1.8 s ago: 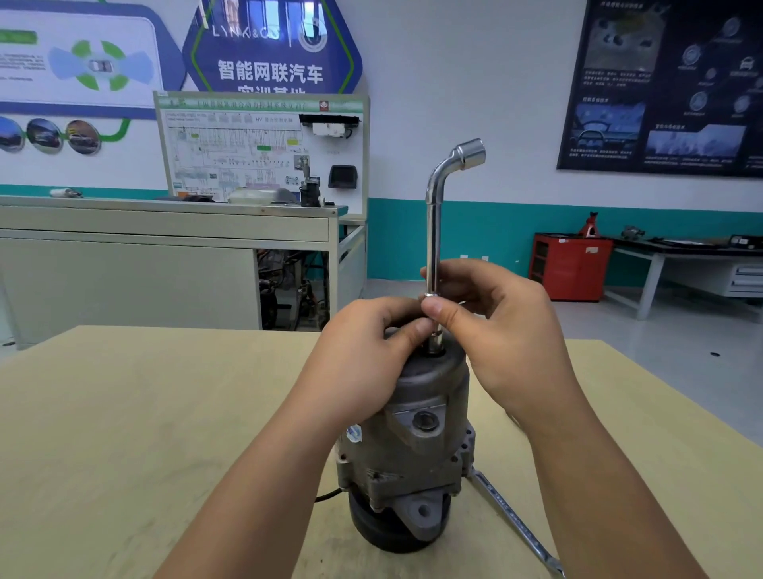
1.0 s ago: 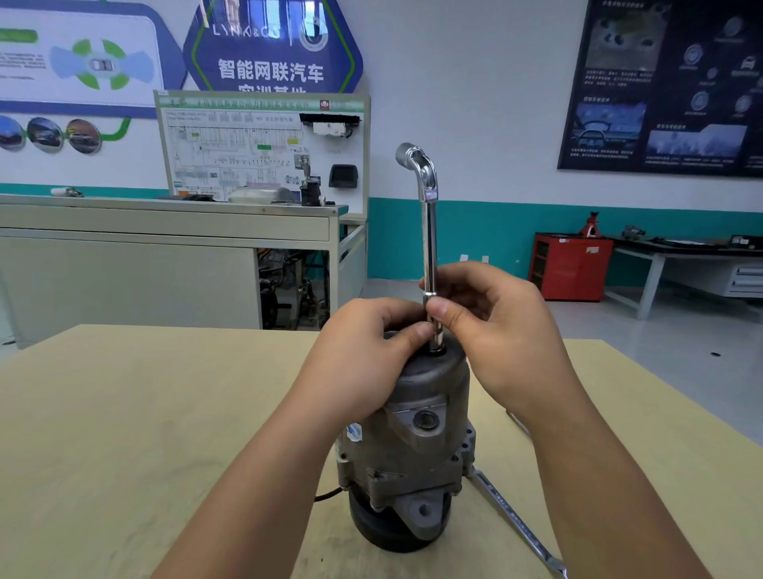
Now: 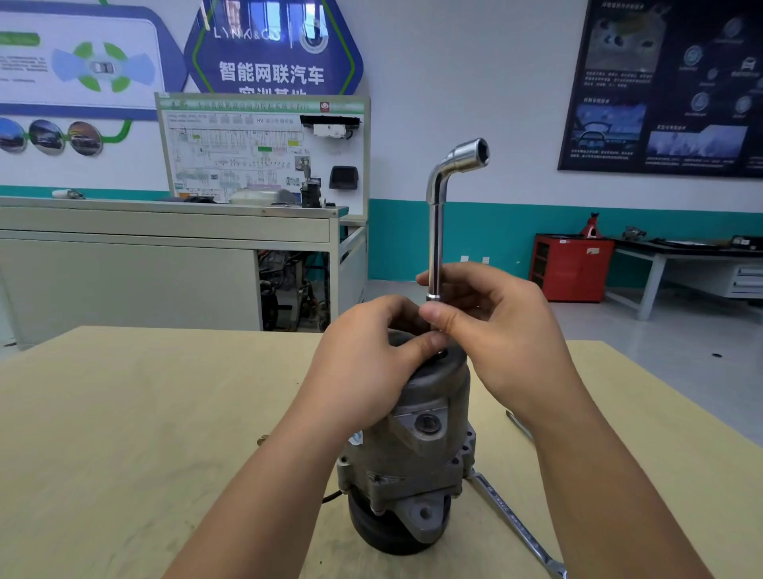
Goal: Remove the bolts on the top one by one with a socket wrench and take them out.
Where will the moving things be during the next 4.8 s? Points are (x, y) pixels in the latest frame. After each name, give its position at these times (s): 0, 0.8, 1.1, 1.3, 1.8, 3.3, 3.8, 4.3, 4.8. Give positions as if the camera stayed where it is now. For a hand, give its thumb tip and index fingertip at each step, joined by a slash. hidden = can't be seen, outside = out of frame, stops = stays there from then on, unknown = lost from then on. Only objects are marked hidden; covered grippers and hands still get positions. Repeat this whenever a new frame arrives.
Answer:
L-shaped chrome socket wrench: (436, 239) (437, 241) (427, 243) (420, 247) (420, 248) (426, 244) (438, 243) (447, 236) (495, 250)
left hand: (448, 330)/(441, 330) (436, 331)/(442, 323) (402, 261)/(434, 312) (401, 259)/(433, 300) (439, 297)/(446, 284) (431, 284)/(447, 278) (447, 295)/(446, 295) (416, 284)/(439, 281) (425, 339)/(433, 309)
right hand: (415, 304)/(414, 269) (418, 306)/(420, 280) (422, 305)/(422, 281) (418, 311)/(414, 285) (423, 308)/(406, 289) (423, 328)/(407, 317) (423, 337)/(416, 316) (431, 310)/(407, 304) (461, 279)/(437, 293)

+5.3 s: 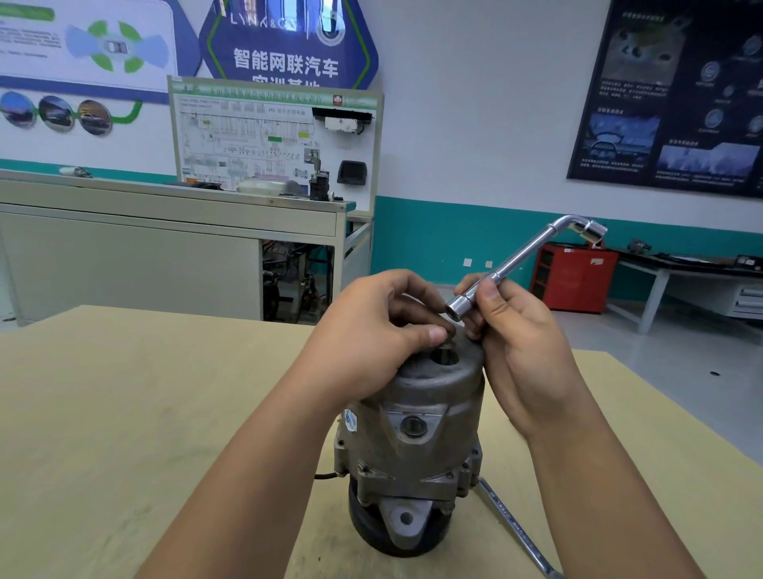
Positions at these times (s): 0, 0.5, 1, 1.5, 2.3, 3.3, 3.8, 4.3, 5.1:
L-shaped chrome socket wrench: (525, 253) (520, 256) (520, 251) (521, 251) (522, 249) (531, 240) (508, 241) (523, 238) (482, 249)
dark metal flange bolt: (445, 344) (358, 284) (239, 436) (243, 442) (249, 439) stops
left hand: (442, 332)/(444, 313) (342, 275)/(331, 249) (245, 419)/(236, 407) (249, 424)/(235, 426) (520, 398)/(416, 274) (475, 349)/(417, 283) (427, 299)/(413, 281) (425, 289)/(414, 287) (413, 299)/(419, 281)
right hand: (480, 281)/(451, 294) (475, 283)/(447, 289) (474, 286)/(442, 297) (474, 290)/(442, 298) (461, 277)/(446, 303) (470, 281)/(469, 299) (445, 286)/(453, 312) (460, 282)/(466, 310) (436, 310)/(466, 331)

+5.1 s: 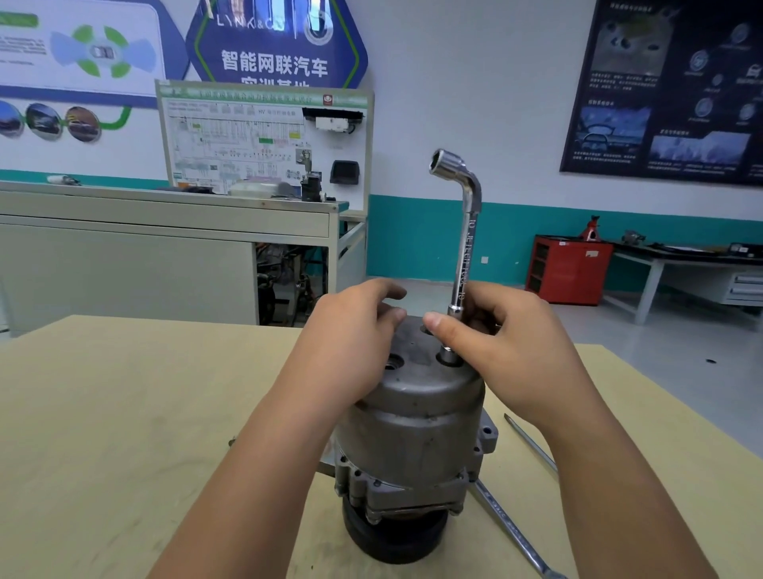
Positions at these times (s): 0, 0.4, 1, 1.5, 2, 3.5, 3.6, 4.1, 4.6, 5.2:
left hand: (400, 300)/(406, 282) (405, 301)/(412, 286) (449, 294)/(477, 298) (460, 296)/(451, 298) (454, 294)/(471, 293) (463, 298)/(446, 305) (458, 291)/(458, 291) (459, 292)/(453, 296) (450, 289)/(465, 284) (463, 295)/(449, 304)
right hand: (421, 312)/(452, 332) (422, 323)/(437, 335) (447, 323)/(415, 331) (434, 342)/(428, 327) (440, 326)/(417, 323) (415, 347)/(419, 325) (433, 341)/(426, 332) (424, 339)/(416, 316) (431, 331)/(427, 333) (422, 340)/(419, 318)

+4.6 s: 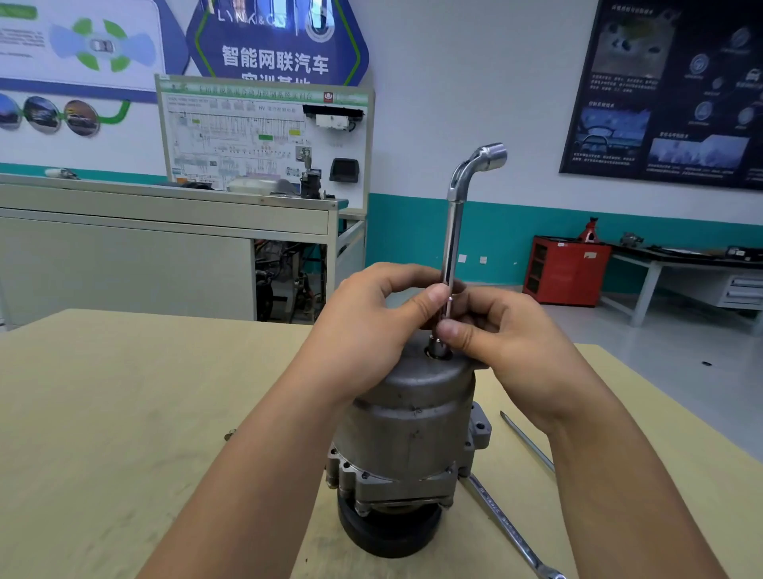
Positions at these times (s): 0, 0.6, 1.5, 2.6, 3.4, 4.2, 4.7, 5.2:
left hand: (447, 285)/(463, 280) (460, 290)/(446, 299) (455, 288)/(451, 293) (450, 291)/(456, 294) (439, 282)/(469, 275) (453, 291)/(456, 291) (442, 282)/(466, 275) (449, 224)/(487, 222)
right hand: (428, 326)/(423, 328) (418, 335)/(416, 313) (412, 347)/(430, 320) (427, 332)/(420, 305) (432, 329)/(426, 313) (410, 337)/(422, 312) (429, 329)/(423, 323) (429, 315)/(410, 314)

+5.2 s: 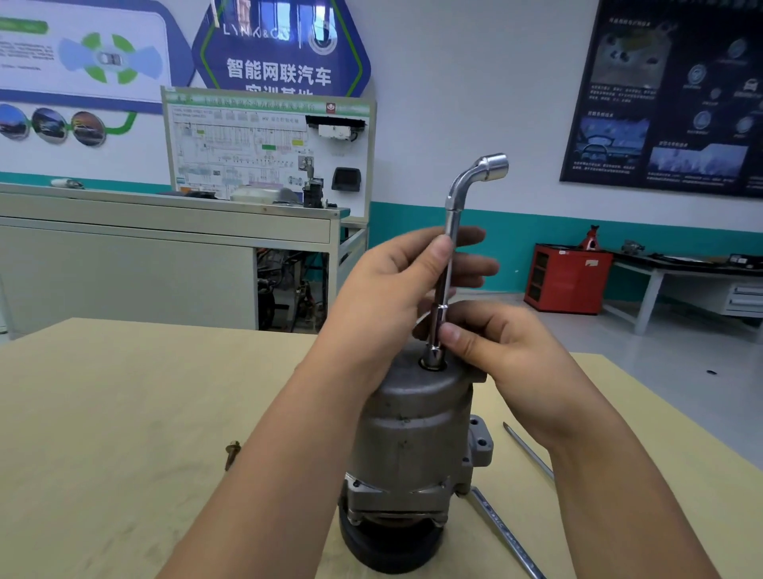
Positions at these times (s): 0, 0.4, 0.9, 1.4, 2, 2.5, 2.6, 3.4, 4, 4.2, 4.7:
left hand: (451, 238)/(489, 236) (459, 266)/(485, 271) (459, 272)/(476, 274) (459, 271)/(482, 275) (456, 271)/(489, 276) (465, 275)/(473, 274) (465, 276)/(472, 278) (457, 279)/(468, 277) (453, 266)/(485, 280) (456, 270)/(481, 283) (454, 261)/(486, 270)
right hand: (431, 328)/(412, 327) (447, 333)/(415, 316) (439, 349)/(419, 324) (446, 343)/(426, 322) (449, 331)/(421, 306) (446, 337)/(425, 320) (446, 334)/(424, 314) (426, 337)/(419, 315) (445, 333)/(417, 333) (422, 340)/(416, 320) (440, 334)/(409, 331)

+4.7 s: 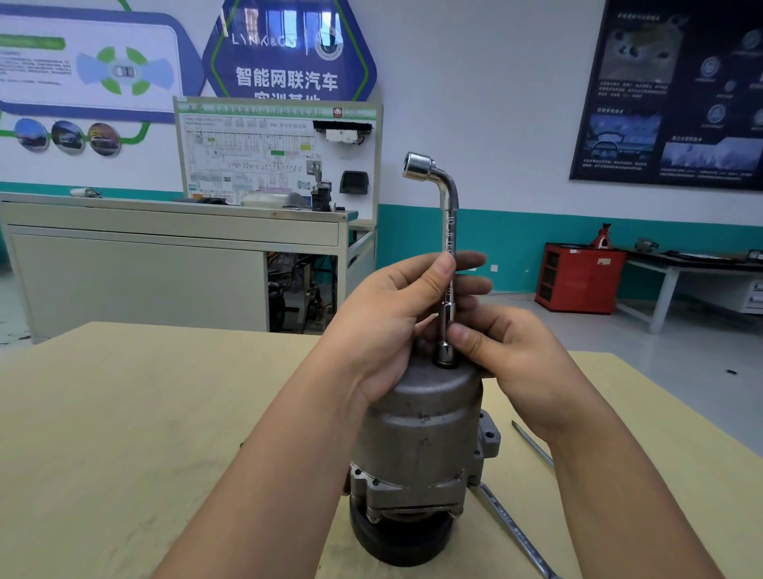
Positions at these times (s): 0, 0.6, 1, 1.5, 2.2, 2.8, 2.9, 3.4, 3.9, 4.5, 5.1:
left hand: (456, 261)/(487, 268) (467, 274)/(483, 285) (452, 256)/(484, 276) (455, 262)/(484, 261) (454, 259)/(482, 263) (460, 266)/(482, 273) (456, 262)/(485, 268) (457, 264)/(479, 272) (459, 268)/(474, 279) (451, 262)/(481, 264) (449, 265)/(477, 273)
right hand: (444, 331)/(414, 328) (444, 339)/(420, 331) (442, 339)/(419, 322) (442, 339)/(418, 330) (442, 336)/(421, 327) (426, 342)/(418, 321) (440, 339)/(415, 330) (442, 338)/(415, 329) (440, 338)/(415, 334) (440, 338)/(416, 332) (431, 339)/(420, 329)

